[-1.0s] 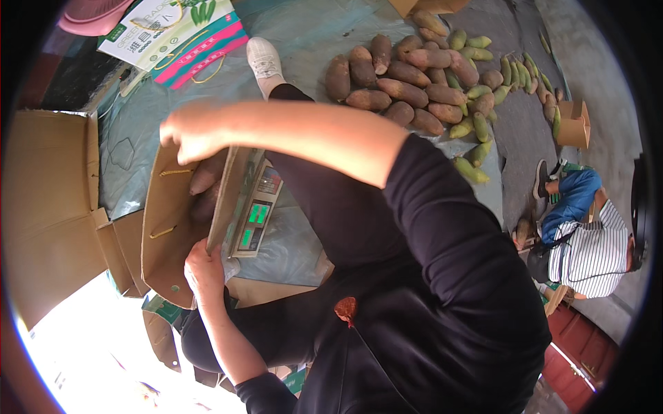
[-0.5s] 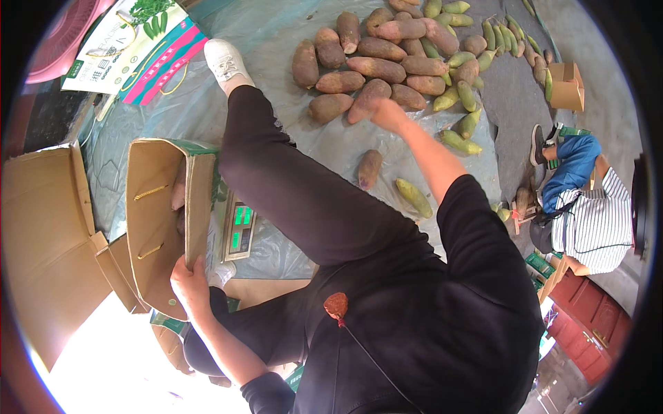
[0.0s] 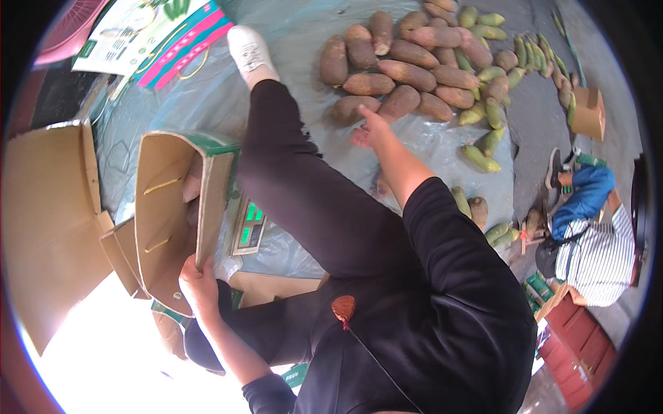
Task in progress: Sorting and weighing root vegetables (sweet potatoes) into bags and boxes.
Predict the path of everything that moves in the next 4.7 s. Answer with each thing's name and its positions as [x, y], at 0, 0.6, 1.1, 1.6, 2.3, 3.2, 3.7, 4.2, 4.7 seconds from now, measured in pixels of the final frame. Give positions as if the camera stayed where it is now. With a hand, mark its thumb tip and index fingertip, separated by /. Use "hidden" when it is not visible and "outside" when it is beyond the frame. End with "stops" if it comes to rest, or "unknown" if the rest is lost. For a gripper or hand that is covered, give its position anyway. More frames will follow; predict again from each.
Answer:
large reddish-brown sweet potato: [354, 109] [360, 114] [222, 65] [184, 209] [198, 187] stops
small brown sweet potato: [381, 186] [381, 186] [381, 186] [381, 186] [381, 186] [390, 174] [384, 108] [152, 232] hidden
left hand: [208, 260]/[204, 255] [222, 260]/[219, 250] [223, 258]/[222, 253] [218, 260]/[215, 252] [213, 259]/[207, 251] [213, 265]/[201, 253] [216, 278]/[210, 271] [237, 274]/[225, 268] [232, 279]/[219, 269]
right hand: [357, 108]/[363, 118] [355, 100]/[361, 104] [237, 86]/[235, 22] [206, 192]/[177, 189] [319, 71]/[315, 50] [384, 170]/[397, 169] [385, 116]/[396, 88] [165, 237]/[128, 232] [161, 260]/[141, 243]

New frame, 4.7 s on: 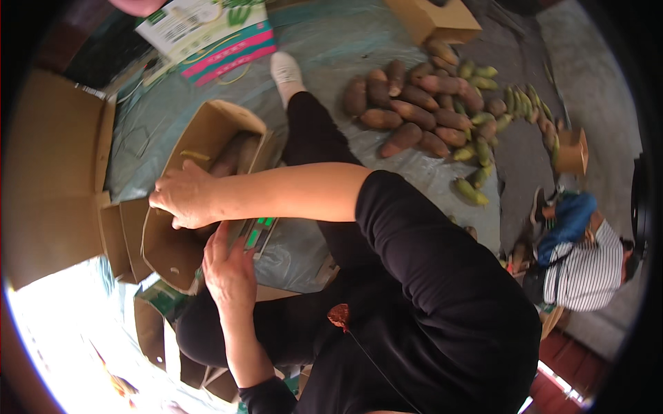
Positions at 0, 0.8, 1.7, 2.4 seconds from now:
long green root vegetable: [441, 231] [441, 231] [424, 220] [361, 69]
left hand: [251, 253]/[241, 239] [223, 227]/[217, 213] [224, 232]/[220, 225] [221, 243]/[209, 237]
right hand: [179, 221]/[164, 200] [427, 227]/[430, 218] [420, 234]/[425, 221] [380, 75]/[394, 47]

